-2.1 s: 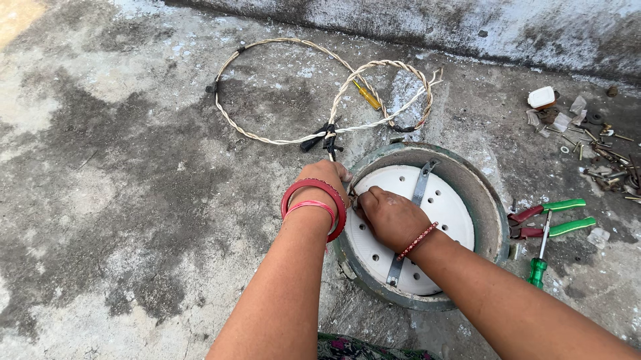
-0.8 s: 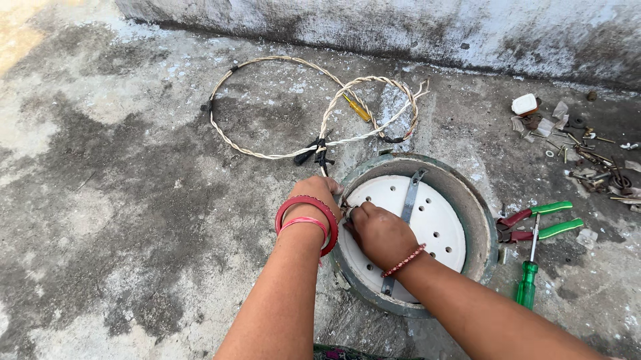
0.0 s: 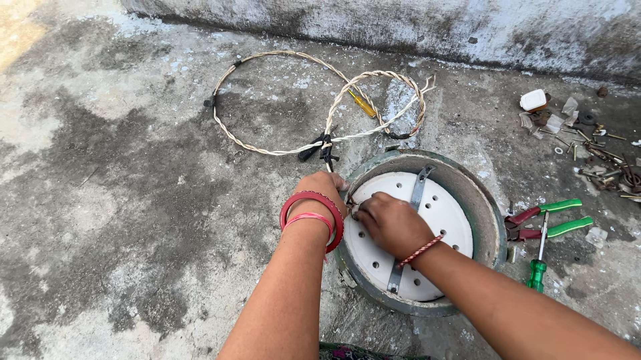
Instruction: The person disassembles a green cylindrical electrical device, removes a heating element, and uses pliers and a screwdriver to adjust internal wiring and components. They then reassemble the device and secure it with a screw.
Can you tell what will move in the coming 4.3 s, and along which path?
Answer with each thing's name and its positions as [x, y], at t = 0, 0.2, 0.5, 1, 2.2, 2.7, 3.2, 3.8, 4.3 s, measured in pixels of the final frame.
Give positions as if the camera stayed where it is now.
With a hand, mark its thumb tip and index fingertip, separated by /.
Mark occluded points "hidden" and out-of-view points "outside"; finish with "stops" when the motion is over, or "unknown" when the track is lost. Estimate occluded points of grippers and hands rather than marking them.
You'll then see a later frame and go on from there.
pliers with green and red handles: [544, 221] [544, 221] [544, 221] [544, 221] [497, 142] [414, 192] [394, 197] stops
green-handled screwdriver: [539, 260] [539, 260] [539, 260] [546, 295] [568, 329] stops
left hand: [338, 210]/[345, 186] [341, 206]/[343, 188] [369, 205]/[361, 175] [376, 205]/[371, 168] [399, 137]/[391, 103] [423, 221]/[421, 178] [386, 186]/[385, 168] [384, 188]/[384, 167] [384, 197]/[385, 173]
right hand: [359, 214]/[364, 211] [435, 179]/[436, 175] [533, 216]/[550, 212] [533, 255]/[542, 268] [480, 181]/[481, 144] [400, 227]/[391, 191] [388, 227]/[395, 221] [384, 230]/[390, 221] [385, 235]/[377, 223]

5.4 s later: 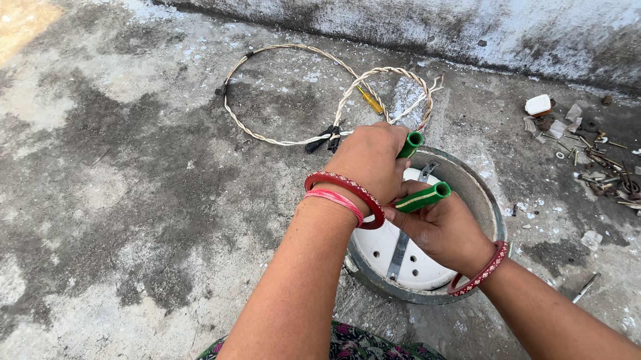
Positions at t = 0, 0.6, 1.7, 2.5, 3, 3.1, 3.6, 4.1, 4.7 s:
pliers with green and red handles: [409, 185] [416, 193] [409, 191] [400, 179] [399, 163] [397, 160] [412, 163] [400, 191] [402, 194]
left hand: [404, 163]/[401, 152] [412, 172]/[418, 155] [405, 170]/[425, 148] [374, 195]/[388, 120] [375, 198]/[386, 128] [376, 201]/[391, 133] [388, 167]/[408, 131] [388, 182]/[357, 102] [400, 172]/[398, 157]
right hand: [389, 216]/[381, 203] [395, 221]/[390, 208] [394, 224]/[418, 162] [390, 215]/[398, 150] [376, 193]/[424, 148] [376, 184]/[422, 146] [386, 178]/[429, 151] [405, 197]/[376, 133] [410, 198]/[407, 153]

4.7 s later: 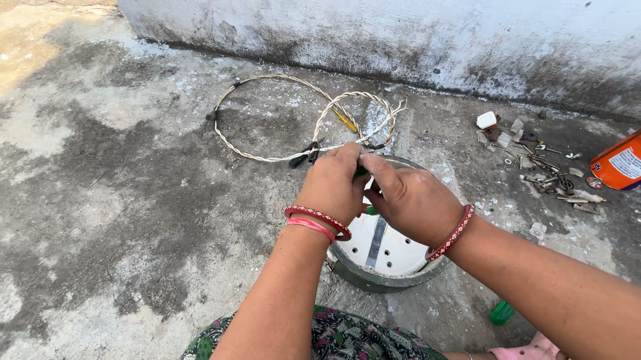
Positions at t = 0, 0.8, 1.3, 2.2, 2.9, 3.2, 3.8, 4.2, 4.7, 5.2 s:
left hand: [362, 175]/[358, 162] [362, 178]/[363, 166] [361, 168]/[342, 136] [350, 183]/[347, 140] [374, 201]/[363, 175] [371, 206]/[365, 179] [381, 204]/[360, 158] [360, 197]/[362, 194] [356, 193]/[360, 173] [376, 226]/[362, 183]
right hand: [371, 195]/[364, 158] [368, 200]/[363, 163] [376, 206]/[349, 155] [353, 173]/[364, 151] [353, 191]/[343, 140] [359, 187]/[344, 157] [358, 136]/[382, 134] [342, 167]/[382, 159] [356, 179]/[371, 167] [366, 158]/[392, 150]

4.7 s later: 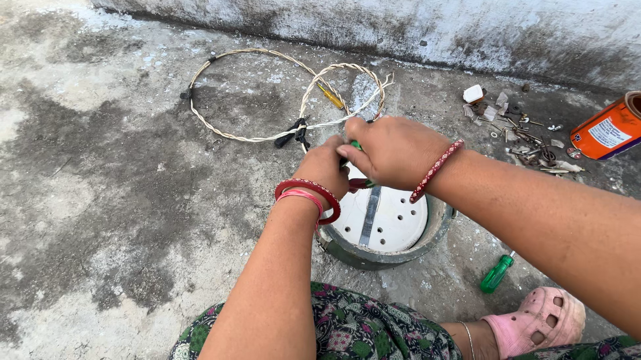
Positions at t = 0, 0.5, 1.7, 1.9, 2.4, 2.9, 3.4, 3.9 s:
pliers with green and red handles: [357, 172] [356, 168] [325, 167] [324, 170] [333, 161] [341, 166] [340, 164] hidden
left hand: [343, 168]/[346, 147] [365, 200]/[349, 157] [345, 184]/[324, 164] [335, 171]/[328, 158] [325, 168]/[329, 155] [339, 160]/[341, 144] [369, 178]/[350, 147] [366, 176]/[356, 156]
right hand: [345, 152]/[359, 139] [353, 130]/[379, 121] [323, 138]/[353, 137] [318, 138]/[356, 144] [341, 172]/[329, 132] [344, 146]/[355, 128] [347, 130]/[371, 118] [329, 132]/[361, 126]

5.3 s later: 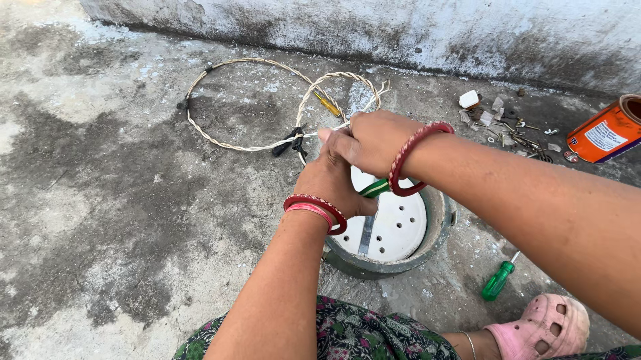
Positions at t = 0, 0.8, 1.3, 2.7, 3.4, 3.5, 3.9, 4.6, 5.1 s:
pliers with green and red handles: [371, 189] [351, 166] [349, 168] [347, 175] [355, 166] [356, 165] [351, 180] [318, 132] [250, 142]
left hand: [373, 208]/[348, 134] [351, 194]/[349, 147] [342, 163]/[338, 149] [336, 165]/[339, 140] [362, 183]/[358, 148] [355, 177]/[355, 153] [353, 178]/[346, 157] [311, 120]/[307, 107] [241, 134]/[234, 119]
right hand: [326, 138]/[359, 149] [349, 189]/[364, 137] [335, 157]/[387, 166] [363, 193]/[358, 138] [353, 168]/[378, 153] [353, 176]/[385, 153] [344, 157]/[372, 156] [373, 122]/[372, 134] [334, 201]/[332, 194]

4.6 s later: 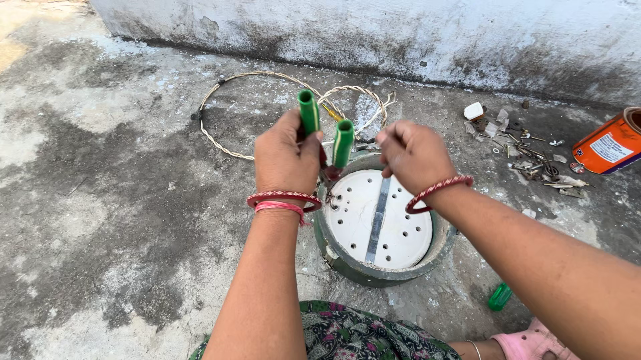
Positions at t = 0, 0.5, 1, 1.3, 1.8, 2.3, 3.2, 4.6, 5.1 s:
pliers with green and red handles: [327, 147] [259, 153] [273, 189] [279, 185] [271, 219] [274, 219] [260, 213] stops
left hand: [318, 134]/[315, 122] [251, 148]/[245, 133] [258, 188]/[261, 182] [261, 187]/[264, 180] [253, 215]/[249, 214] [256, 203]/[251, 202] [316, 182]/[328, 162] [323, 163]/[297, 174] [321, 158]/[290, 183]
right hand: [378, 136]/[378, 147] [341, 211]/[338, 205] [337, 209]/[342, 204] [334, 208]/[339, 203] [332, 209]/[337, 200] [332, 206]/[337, 201] [343, 205]/[341, 196] [313, 230]/[331, 224] [335, 220]/[344, 221]

